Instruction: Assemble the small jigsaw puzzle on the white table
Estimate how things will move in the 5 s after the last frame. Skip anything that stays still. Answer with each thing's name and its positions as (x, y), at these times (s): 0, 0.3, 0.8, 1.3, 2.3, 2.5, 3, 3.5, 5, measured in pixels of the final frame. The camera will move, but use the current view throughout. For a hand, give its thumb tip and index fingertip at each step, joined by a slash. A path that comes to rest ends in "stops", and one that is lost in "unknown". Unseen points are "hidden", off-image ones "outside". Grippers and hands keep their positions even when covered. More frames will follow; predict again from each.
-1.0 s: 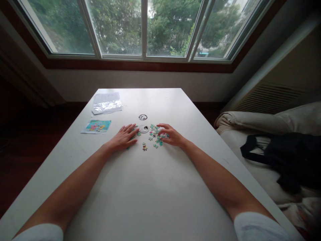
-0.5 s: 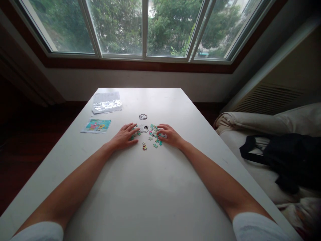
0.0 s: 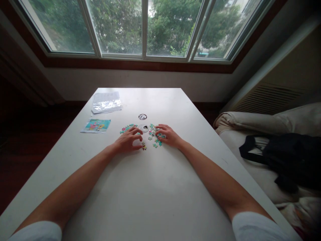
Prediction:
green patterned puzzle piece: (150, 139) (150, 139) (150, 139) (150, 139) (150, 138) (151, 138) (149, 138) (145, 138) (142, 138)
left hand: (142, 146)/(141, 143) (144, 148)/(145, 143) (143, 142)/(146, 139) (142, 141)/(145, 137) (144, 143)/(146, 139) (144, 143)/(146, 139) (147, 140)/(147, 140) (145, 137)/(145, 136) (140, 137)/(142, 136)
right hand: (159, 138)/(156, 136) (159, 138)/(157, 135) (159, 137)/(157, 135) (157, 141)/(155, 140) (156, 140)/(152, 140) (155, 140)/(151, 138) (150, 141)/(151, 137) (151, 138)/(151, 139) (149, 144)/(147, 144)

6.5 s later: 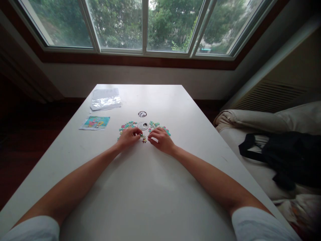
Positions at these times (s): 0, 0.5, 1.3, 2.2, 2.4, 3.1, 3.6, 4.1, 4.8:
left hand: (139, 136)/(142, 135) (140, 136)/(143, 136) (141, 137)/(142, 139) (141, 135)/(142, 137) (137, 132)/(138, 133) (123, 125)/(126, 124) (126, 130)/(126, 131) (118, 128)/(118, 129) (119, 131)/(119, 131)
right hand: (149, 139)/(149, 140) (148, 142)/(146, 143) (148, 142)/(146, 143) (158, 130)/(154, 129) (162, 129)/(159, 128) (163, 130)/(160, 130) (161, 130)/(158, 131) stops

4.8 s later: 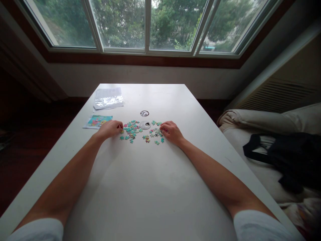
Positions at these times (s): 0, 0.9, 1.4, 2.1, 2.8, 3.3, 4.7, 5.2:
yellow-green puzzle piece: hidden hidden (124, 128) (125, 127) (148, 135) (148, 138) stops
left hand: (121, 130)/(122, 130) (121, 131)/(123, 130) (122, 132)/(123, 130) (124, 130)/(125, 130) (147, 135)/(147, 135) (146, 137)/(147, 137) stops
right hand: (163, 131)/(160, 131) (163, 131)/(160, 131) (163, 130)/(160, 131) (162, 131)/(160, 131) (152, 137)/(151, 138) (152, 137)/(153, 139) (150, 139)/(150, 138) (158, 131)/(157, 132)

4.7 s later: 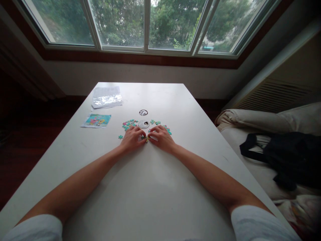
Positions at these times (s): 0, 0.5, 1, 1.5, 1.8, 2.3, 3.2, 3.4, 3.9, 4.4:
multicolored puzzle piece: hidden hidden hidden (156, 134) (156, 134) (156, 134) (155, 131) (148, 137) stops
left hand: (146, 139)/(146, 137) (146, 137)/(148, 138) (147, 141)/(149, 143) (146, 140)/(148, 142) (146, 139)/(148, 141) (142, 134)/(143, 136) (139, 132)/(141, 133) (139, 132)/(141, 132) (140, 132)/(141, 133) (139, 136)/(143, 136)
right hand: (149, 139)/(148, 138) (156, 130)/(156, 131) (164, 125)/(163, 127) (163, 134)/(160, 133) (161, 136)/(159, 134) (161, 136)/(156, 135) (158, 135)/(154, 132) (151, 140)/(149, 140) (149, 139)/(147, 140) (148, 141)/(147, 142)

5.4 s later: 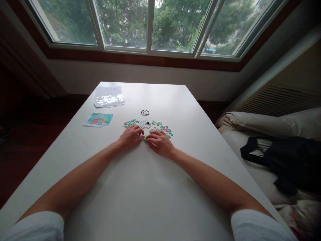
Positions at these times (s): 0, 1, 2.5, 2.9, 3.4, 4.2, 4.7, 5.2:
left hand: (142, 137)/(144, 136) (143, 138)/(143, 137) (144, 138)/(144, 137) (146, 140)/(147, 137) stops
right hand: (148, 143)/(145, 143) (148, 144)/(145, 144) (169, 137)/(169, 136) (169, 137)/(166, 136) (167, 134)/(166, 134) (160, 130)/(158, 126) (163, 130)/(160, 129) (162, 130)/(161, 129)

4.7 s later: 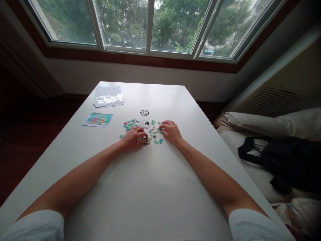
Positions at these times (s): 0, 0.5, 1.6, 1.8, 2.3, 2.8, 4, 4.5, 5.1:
teal patterned puzzle piece: (160, 129) (161, 129) (157, 131) (151, 136) (149, 137) (150, 138) (149, 138) (147, 137) hidden
right hand: (162, 130)/(160, 129) (161, 130)/(160, 129) (158, 132)/(157, 132) (155, 139)/(152, 139) (152, 139)/(150, 137) (151, 138)/(149, 138) (150, 139)/(149, 140) (149, 142)/(146, 140) (171, 137)/(171, 137)

